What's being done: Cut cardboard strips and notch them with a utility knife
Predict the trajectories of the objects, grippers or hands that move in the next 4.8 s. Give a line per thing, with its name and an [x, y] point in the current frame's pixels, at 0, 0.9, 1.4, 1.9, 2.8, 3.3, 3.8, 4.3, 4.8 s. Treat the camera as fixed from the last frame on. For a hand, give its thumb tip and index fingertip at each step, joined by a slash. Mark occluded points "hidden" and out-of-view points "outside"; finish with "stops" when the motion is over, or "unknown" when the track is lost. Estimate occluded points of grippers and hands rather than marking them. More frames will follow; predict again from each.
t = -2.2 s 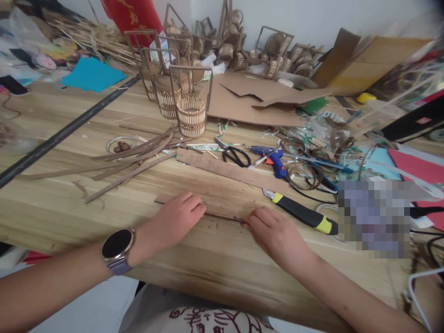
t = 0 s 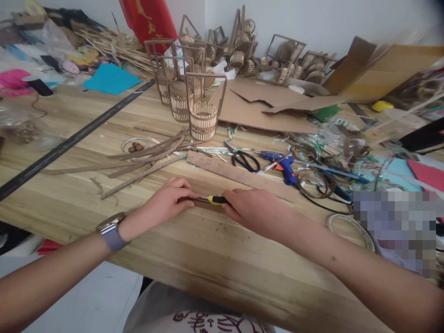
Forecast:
black and yellow utility knife: [223, 201] [237, 206] [279, 218] [326, 213] [323, 226] stops
narrow brown cardboard strip: [210, 206] [211, 206] [223, 207] [231, 211] [231, 224] [233, 217] [235, 211] [236, 210] [243, 217]
left hand: [192, 201]/[200, 199] [193, 201]/[199, 201] [193, 200]/[197, 204] [194, 201]/[199, 200] [208, 221]/[206, 220] [207, 205]/[210, 214] [214, 206]/[210, 209] [215, 198]/[215, 205] [232, 213]/[228, 218]
right hand: [225, 203]/[229, 205] [246, 208]/[244, 213] [280, 220]/[281, 225] [322, 217]/[310, 208] [267, 240]/[263, 236] [270, 226]/[266, 236] [267, 222]/[263, 224] [266, 221]/[261, 223] [267, 224]/[261, 216]

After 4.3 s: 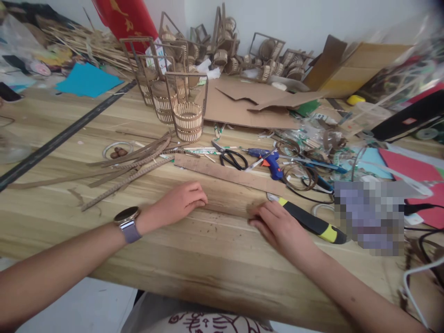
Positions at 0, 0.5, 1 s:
black and yellow utility knife: [306, 219] [306, 219] [317, 214]
narrow brown cardboard strip: [225, 209] [233, 215] [233, 216]
left hand: [203, 199]/[204, 206] [221, 213]/[218, 218] [220, 212]/[217, 218]
right hand: [254, 217]/[250, 220] [256, 220]/[250, 213] [321, 227]/[311, 213]

